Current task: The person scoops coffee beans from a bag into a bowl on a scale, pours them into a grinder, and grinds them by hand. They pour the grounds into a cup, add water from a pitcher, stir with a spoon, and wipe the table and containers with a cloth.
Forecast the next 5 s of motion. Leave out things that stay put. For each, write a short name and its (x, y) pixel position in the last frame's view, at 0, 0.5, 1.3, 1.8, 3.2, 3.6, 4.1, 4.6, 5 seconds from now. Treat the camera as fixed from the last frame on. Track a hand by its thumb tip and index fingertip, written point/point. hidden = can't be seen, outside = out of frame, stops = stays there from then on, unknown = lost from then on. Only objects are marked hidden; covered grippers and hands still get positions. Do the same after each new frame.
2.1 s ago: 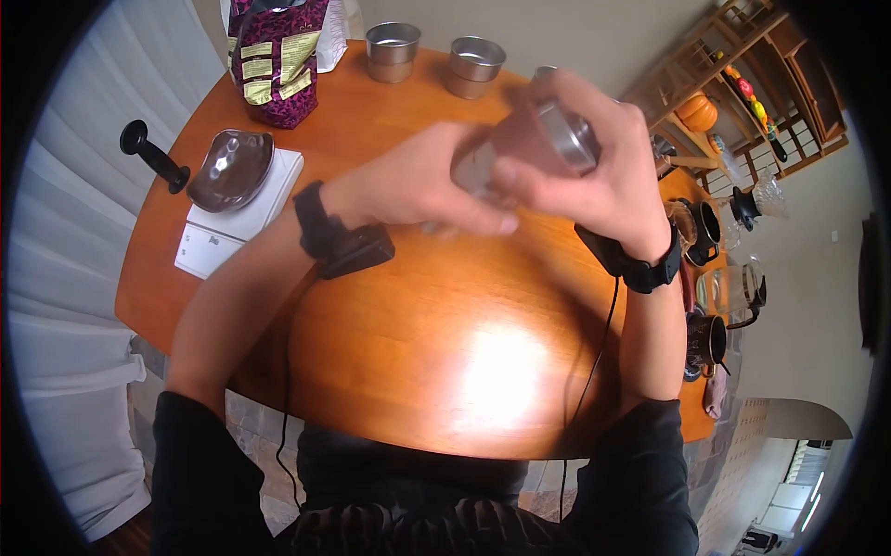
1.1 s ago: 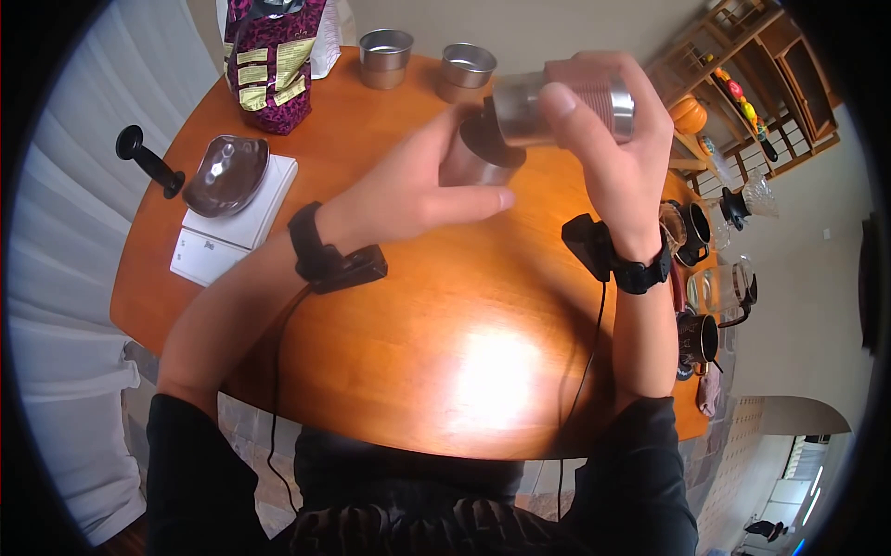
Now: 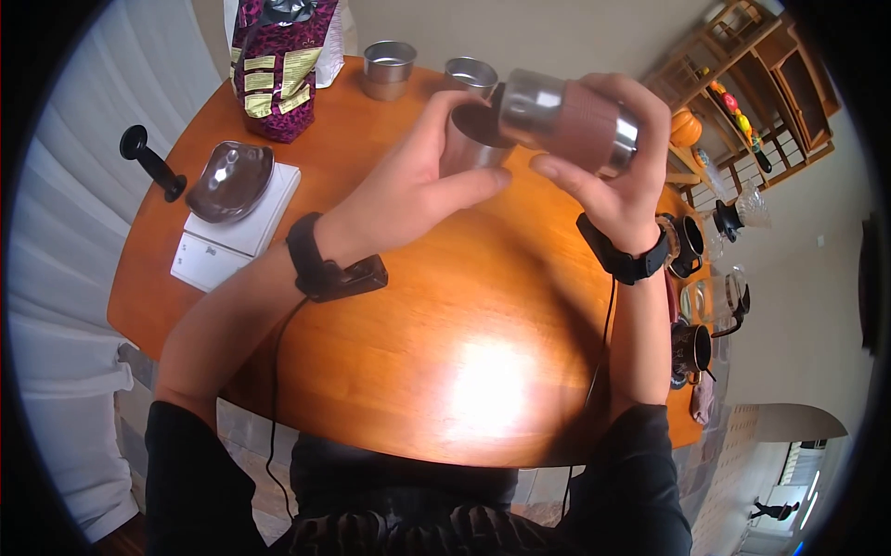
steel hand grinder body with brown grip: (568, 122) (558, 120) (561, 108) (616, 134) (681, 379) (672, 363) (669, 368) stops
steel grinder catch cup: (475, 142) (471, 141) (473, 140) (482, 167) (679, 222) (680, 236) hidden hidden hidden
left hand: (495, 177)/(491, 102) (493, 175)/(485, 98) (492, 175)/(477, 97) (506, 197)/(502, 137) (668, 227)/(698, 219) (677, 229)/(690, 237) stops
right hand: (524, 164)/(596, 79) (516, 166)/(581, 75) (569, 89)/(549, 79) (652, 117)/(607, 130) (717, 369)/(655, 354) (693, 343)/(664, 345) (697, 353)/(652, 339) (695, 350)/(664, 348) (695, 351)/(663, 347)

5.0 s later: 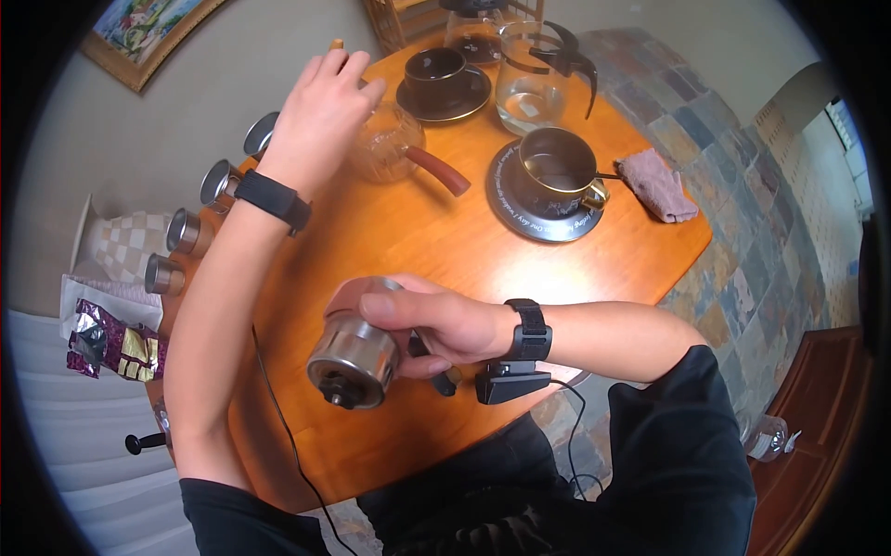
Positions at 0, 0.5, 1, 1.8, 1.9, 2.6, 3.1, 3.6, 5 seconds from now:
steel hand grinder body with brown grip: (359, 342) (360, 343) (361, 347) (360, 345) (359, 345) (349, 285) (192, 396) (178, 414) (155, 328)
steel grinder catch cup: hidden hidden hidden (358, 119) (352, 109) (277, 271) (248, 382) (229, 402) (185, 336)
left hand: (354, 112)/(372, 91) (358, 124)/(379, 103) (349, 129)/(375, 103) (341, 120)/(371, 92) (340, 121)/(368, 89) (295, 306)/(265, 240) (259, 423)/(219, 348) (233, 422)/(181, 378) (169, 319)/(155, 316)
right hand: (360, 292)/(330, 325) (362, 291)/(332, 326) (361, 298)/(332, 328) (363, 291)/(329, 324) (366, 294)/(331, 327) (371, 245)/(343, 251) (205, 406)/(189, 349) (192, 422)/(175, 377) (145, 372)/(96, 332)

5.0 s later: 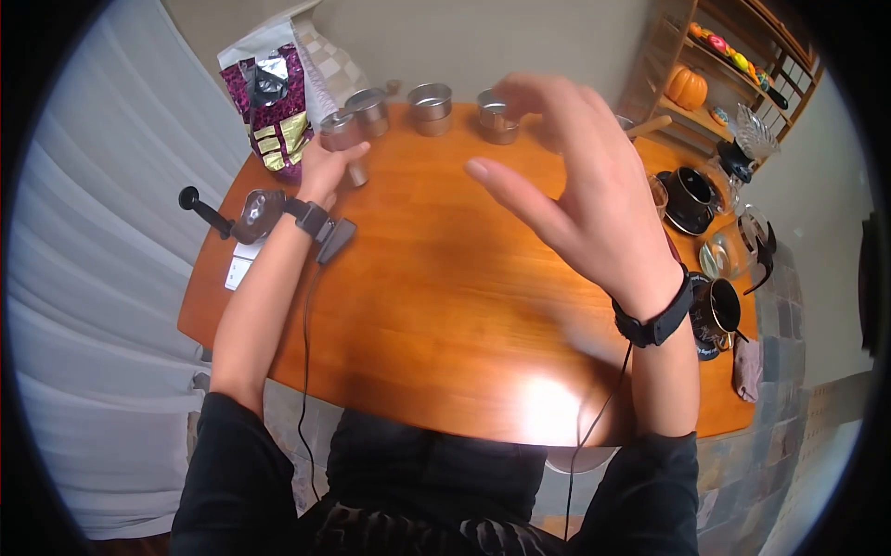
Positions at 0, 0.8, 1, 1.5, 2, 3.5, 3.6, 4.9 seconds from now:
steel hand grinder body with brown grip: (341, 138) (324, 141) stops
ribbed glass cup with wooden handle: (654, 197) (654, 197) (654, 197) (654, 197) (624, 230) (445, 243) (447, 246) (449, 256)
glass water pitcher with black handle: (735, 250) (735, 250) (735, 250) (735, 250) (733, 245) (511, 176) (511, 190) (493, 217)
left hand: (366, 145)/(348, 130) (346, 139)/(327, 132) (364, 154)/(340, 155) (678, 231)/(677, 253) (604, 241)/(604, 264) (390, 257)/(399, 272) (392, 258)/(400, 271) (398, 266)/(404, 279)
right hand: (489, 166)/(511, 88) (725, 85)/(730, 76) (809, 130)/(809, 118) (814, 247)/(798, 256) (783, 234)/(761, 258) (502, 107)/(520, 148) (504, 124)/(532, 161) (480, 155)/(509, 181)

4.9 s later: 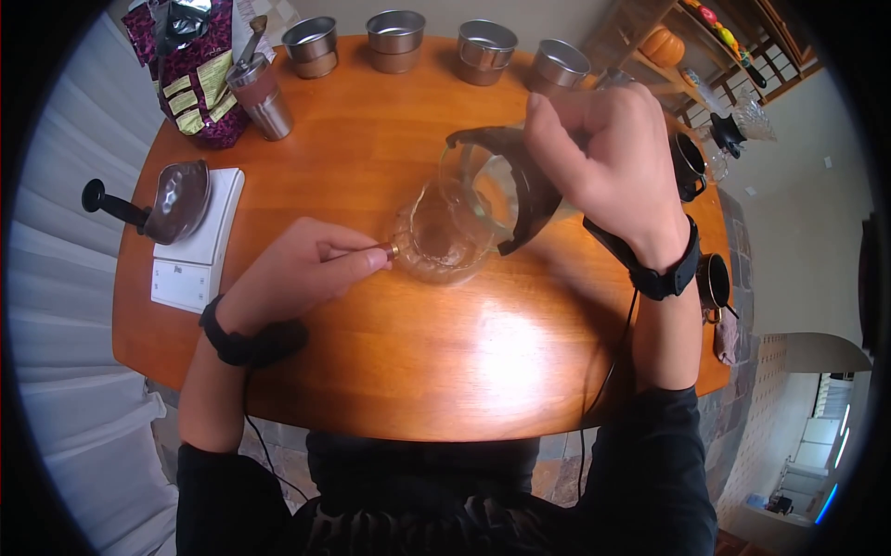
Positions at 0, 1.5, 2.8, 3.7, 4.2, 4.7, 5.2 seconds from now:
ribbed glass cup with wooden handle: (441, 234) (438, 222) (433, 202) (433, 208) (447, 224) (467, 243) (470, 242)
glass water pitcher with black handle: (504, 183) (526, 172) (557, 123) (560, 124) (595, 130) (771, 230) (775, 234)
left hand: (380, 257)/(384, 269) (374, 244)/(382, 260) (366, 234)/(378, 248) (368, 246)/(378, 251) (376, 267)/(382, 254) (383, 257)/(393, 289) (386, 270)/(395, 283)
right hand: (528, 107)/(553, 147) (569, 82)/(593, 136) (624, 44)/(619, 105) (621, 43)/(616, 99) (659, 65)/(643, 99) (798, 185)/(785, 174) (794, 219)/(789, 235)

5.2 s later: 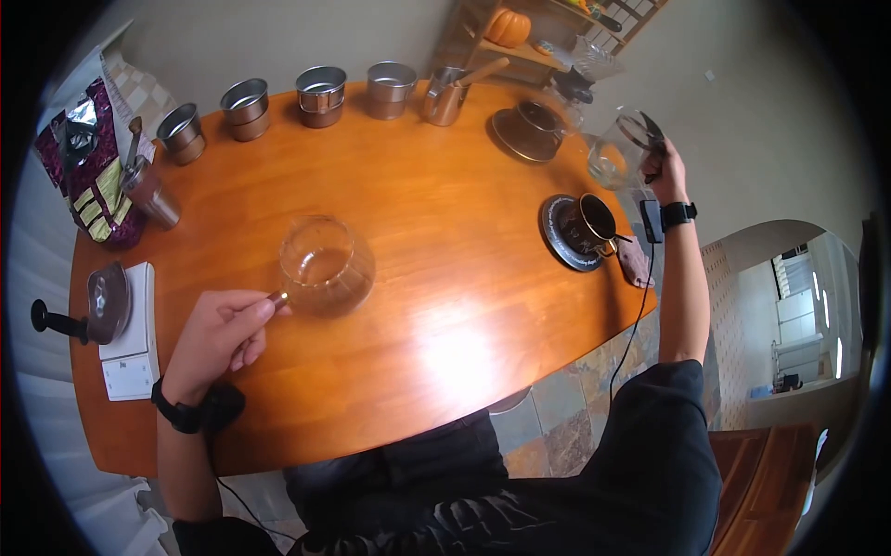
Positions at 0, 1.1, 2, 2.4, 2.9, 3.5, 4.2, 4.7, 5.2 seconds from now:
ribbed glass cup with wooden handle: (327, 264) (332, 278) (306, 253) (311, 255) (312, 241) (303, 240) (307, 245) (312, 256) (300, 245)
glass water pitcher with black handle: (624, 150) (589, 155) stops
left hand: (269, 308)/(283, 318) (272, 326)/(281, 314) (258, 295)/(271, 303) (264, 300)/(273, 298) (255, 290)/(269, 288) (252, 291)/(267, 292) (255, 294)/(268, 293) (258, 299)/(269, 300) (247, 290)/(261, 290)
right hand: (663, 133)/(662, 149) (655, 133)/(657, 137) (481, 173)/(479, 181) (472, 181)/(472, 193) (468, 184)/(468, 196) (465, 187)/(465, 199) stops

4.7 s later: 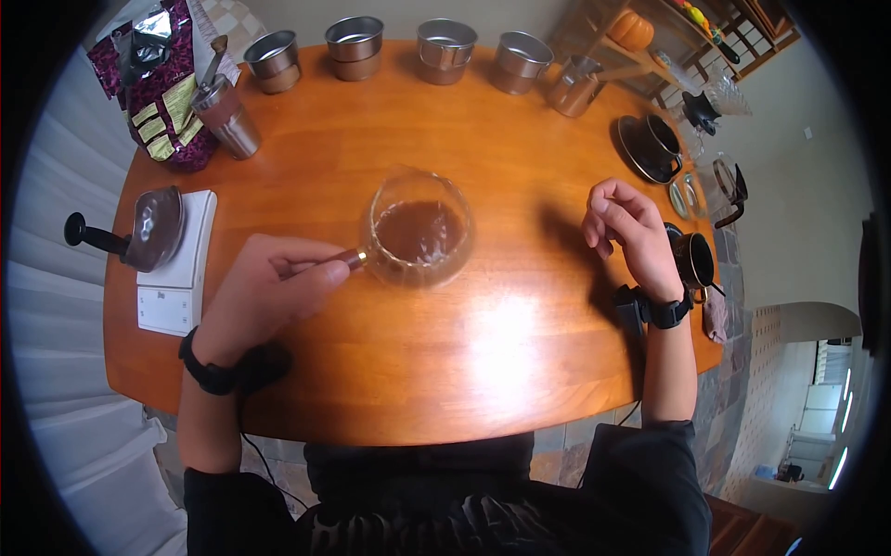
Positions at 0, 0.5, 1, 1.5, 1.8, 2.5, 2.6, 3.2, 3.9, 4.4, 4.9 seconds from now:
ribbed glass cup with wooden handle: (418, 229) (405, 213) (411, 216) (408, 209) (411, 199) (372, 182) (369, 177) (377, 178) (621, 177) (627, 184) (622, 178)
left hand: (342, 267)/(353, 267) (330, 254)/(345, 254) (337, 258)/(351, 258) (329, 241)/(348, 258) (326, 232)/(358, 255) (346, 250)/(365, 240) (354, 259)/(363, 239) (388, 302)/(384, 251) (336, 248)/(349, 227) (322, 231)/(335, 213) (323, 241)/(336, 224)
right hand: (597, 199)/(592, 210) (598, 199)/(592, 211) (596, 198)/(591, 209) (598, 199)/(592, 211) (538, 256)/(527, 282) (351, 227)/(344, 292) (350, 226)/(343, 287) (404, 216)/(393, 269) (651, 211)/(630, 231) (656, 213)/(639, 229) (651, 205)/(632, 220)

